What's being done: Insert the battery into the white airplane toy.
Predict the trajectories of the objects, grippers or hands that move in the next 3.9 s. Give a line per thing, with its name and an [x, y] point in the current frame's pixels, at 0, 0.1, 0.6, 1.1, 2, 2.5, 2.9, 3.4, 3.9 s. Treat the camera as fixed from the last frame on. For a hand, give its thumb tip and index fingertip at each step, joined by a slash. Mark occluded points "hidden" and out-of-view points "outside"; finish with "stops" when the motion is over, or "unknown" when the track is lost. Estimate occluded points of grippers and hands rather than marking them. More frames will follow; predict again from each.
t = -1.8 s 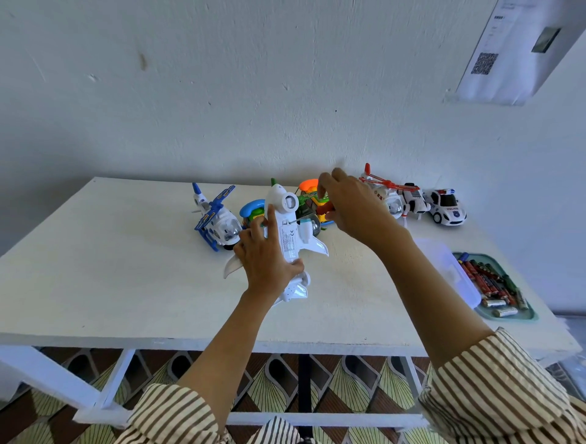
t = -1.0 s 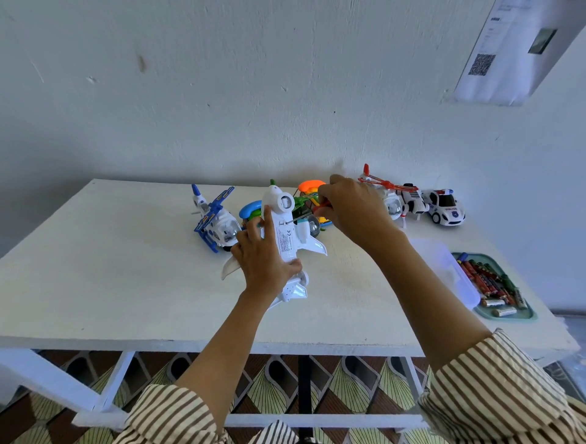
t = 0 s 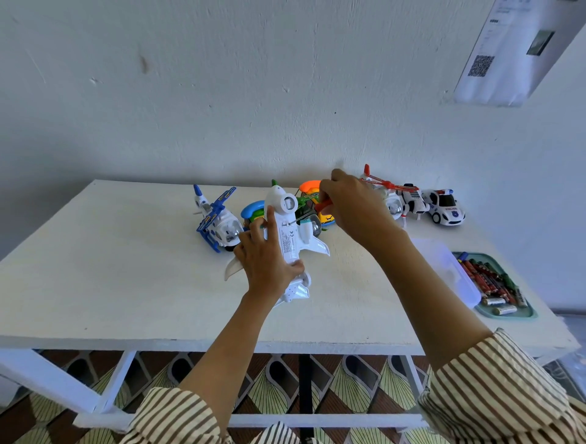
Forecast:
white and teal toy airplane: [287, 245] [286, 245] [281, 244] [281, 244] [280, 244] [285, 244] [285, 244] [285, 243] [267, 235]
red-handled screwdriver: [317, 209] [319, 209] [315, 211] [316, 212] [309, 213] [320, 211] [326, 211] [356, 249] [345, 260]
left hand: [300, 265]/[267, 213] [299, 263]/[266, 211] [296, 260]/[261, 212] [296, 260]/[260, 212] [293, 260]/[258, 213] [299, 259]/[265, 209] [300, 267]/[266, 215] [276, 239]/[270, 204] [248, 241]/[251, 200]
right hand: [323, 203]/[323, 194] [320, 201]/[327, 193] [331, 209]/[321, 205] [315, 215]/[313, 195] [310, 206]/[317, 204] [322, 214]/[323, 202] [318, 212]/[327, 210] [362, 255]/[360, 246] [341, 291]/[340, 278]

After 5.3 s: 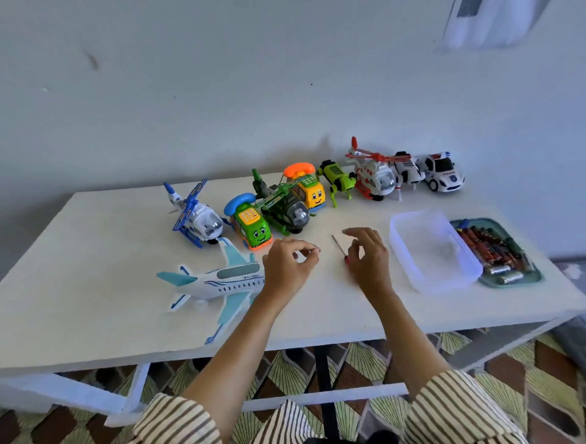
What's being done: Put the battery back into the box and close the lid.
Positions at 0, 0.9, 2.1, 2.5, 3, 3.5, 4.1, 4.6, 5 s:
red-handled screwdriver: [345, 256] [345, 256] [345, 256] [345, 256] [345, 256] [345, 256] [375, 246] [402, 236] [445, 263]
green plastic lid: [496, 252] [503, 250] [521, 219] [465, 208] [457, 201] [490, 190] [497, 244] [487, 250] [491, 250]
bunch of batteries: [494, 252] [494, 252] [516, 219] [464, 211] [441, 251] [457, 257] stops
left hand: [319, 249]/[322, 253] [494, 236]/[454, 220] [507, 205]/[470, 195] [461, 195]/[436, 177] [451, 208]/[443, 203] [432, 217]/[434, 223] [360, 250]/[340, 239] [402, 225]/[390, 215] [445, 251]/[437, 247]
right hand: [358, 246]/[345, 232] [528, 247]/[523, 258] [539, 204]/[527, 212] [488, 203]/[471, 209] [484, 216]/[474, 209] [522, 187]/[509, 182] [523, 236]/[534, 242] [516, 239]/[510, 239] [516, 242]/[509, 238]

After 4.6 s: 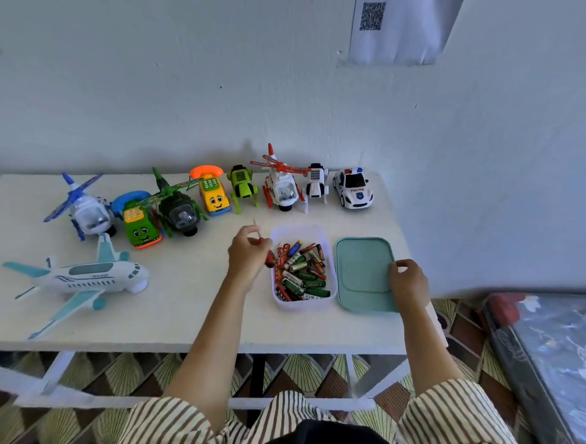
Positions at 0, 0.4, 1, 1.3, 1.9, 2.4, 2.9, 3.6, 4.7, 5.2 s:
red-handled screwdriver: [266, 250] [311, 283] hidden hidden hidden hidden hidden hidden hidden hidden
green plastic lid: [366, 274] [367, 274] [309, 225] [295, 241] [302, 263] [304, 264] [305, 267] [301, 266] stops
clear plastic box: [301, 267] [301, 267] [301, 267] [301, 267] [301, 267] [301, 267] [301, 267] [301, 267] [308, 288] [302, 288]
left hand: [266, 239]/[261, 227] [314, 270]/[311, 265] [304, 203]/[313, 203] [267, 226]/[268, 212] [275, 254]/[285, 250] [278, 223]/[283, 234] [282, 229]/[282, 234] [299, 260]/[268, 236] [285, 222]/[281, 230] [255, 237]/[256, 250]
right hand: [397, 265]/[397, 264] [395, 268]/[395, 263] [307, 225]/[303, 212] [318, 238]/[320, 212] [335, 262]/[329, 235] [317, 221]/[320, 235] [317, 226]/[324, 234] [315, 252]/[326, 233] [304, 241]/[301, 223] [337, 227]/[337, 244]

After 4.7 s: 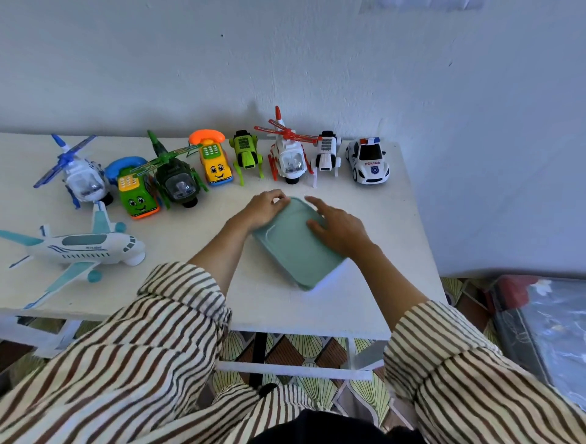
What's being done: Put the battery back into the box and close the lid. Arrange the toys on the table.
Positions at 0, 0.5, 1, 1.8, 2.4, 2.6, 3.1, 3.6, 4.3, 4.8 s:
white and teal toy airplane: [85, 248] [85, 248] [85, 248] [9, 243] outside outside [6, 146] [5, 151] stops
green plastic lid: [300, 242] [305, 240] [304, 240] [316, 242] stops
clear plastic box: [311, 270] [306, 267] [306, 266] [325, 263] stops
blue and white toy helicopter: [82, 178] [82, 178] [82, 178] [82, 178] [67, 172] [62, 168] [58, 155] stops
green toy phone car with blue handset: [135, 189] [135, 189] [135, 189] [135, 189] [135, 189] [135, 189] [135, 189] [135, 189] [136, 191] [93, 210]
dark green toy helicopter: [176, 177] [176, 177] [176, 177] [176, 177] [176, 177] [176, 177] [176, 177] [176, 177] [172, 175] [140, 169]
left hand: [291, 197]/[286, 206] [257, 212]/[258, 225] [255, 215]/[259, 234] [64, 251]/[46, 241] outside outside [9, 169]/[15, 157] [1, 158]/outside [139, 163]/[126, 160] [100, 184]/[78, 179]
right hand: [310, 219]/[308, 199] [347, 205]/[346, 223] [345, 219]/[347, 215] [155, 217]/[153, 220] [91, 186]/[58, 165] [67, 183]/[48, 160] [46, 172]/[41, 146] [66, 140]/[56, 131] [164, 194]/[191, 164] [128, 181]/[154, 169]

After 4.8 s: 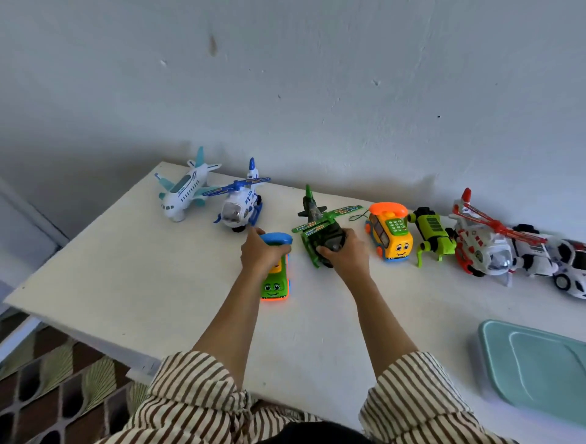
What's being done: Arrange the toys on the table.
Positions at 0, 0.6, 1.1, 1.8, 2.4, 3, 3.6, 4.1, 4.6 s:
green toy phone car with blue handset: [275, 270] [200, 266] [192, 256] [180, 255] stops
dark green toy helicopter: [323, 233] [281, 211] stops
yellow toy phone car with orange handset: [390, 232] [390, 232] [390, 232] [384, 232] [293, 272] [231, 260] [225, 259] stops
left hand: [289, 245]/[266, 235] [213, 249]/[195, 232] [202, 235]/[184, 213] [269, 283]/[268, 264] [288, 263]/[287, 255] [222, 256]/[227, 242] [264, 254]/[277, 243] [405, 253]/[406, 239] [440, 231]/[419, 214]
right hand: [317, 247]/[338, 235] [268, 226]/[289, 217] [278, 219]/[297, 216] [380, 239]/[404, 226] [283, 292]/[301, 266] [227, 282]/[238, 257] [304, 266]/[296, 263] [518, 271]/[518, 259] [532, 251]/[541, 250]

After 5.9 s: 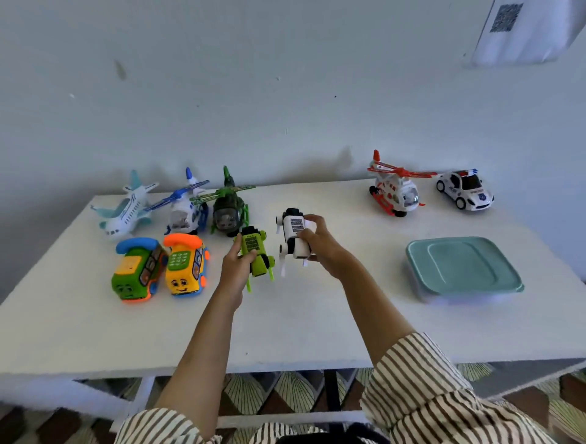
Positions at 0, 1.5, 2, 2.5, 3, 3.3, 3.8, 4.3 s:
green robot dog toy: [255, 251] [226, 255] stops
white robot dog toy: [295, 234] [273, 257] stops
red and white toy helicopter: [396, 189] [396, 189] [398, 189] [392, 186] [350, 194] [302, 201] [285, 200] [287, 199]
white toy police car: [465, 189] [465, 189] [465, 189] [464, 188] [423, 178] [366, 198] [340, 234] [335, 247]
left hand: [253, 251]/[240, 234] [253, 235]/[255, 220] [413, 197]/[389, 189] [419, 186]/[382, 179] [371, 190]/[343, 185] [317, 201]/[295, 191] [306, 199]/[279, 191] [298, 203]/[277, 199]
right hand: [301, 232]/[302, 220] [293, 236]/[301, 224] [461, 194]/[458, 185] [459, 199]/[482, 182] [417, 187]/[435, 178] [362, 208]/[376, 200] [329, 248]/[351, 236] [317, 261]/[348, 243]

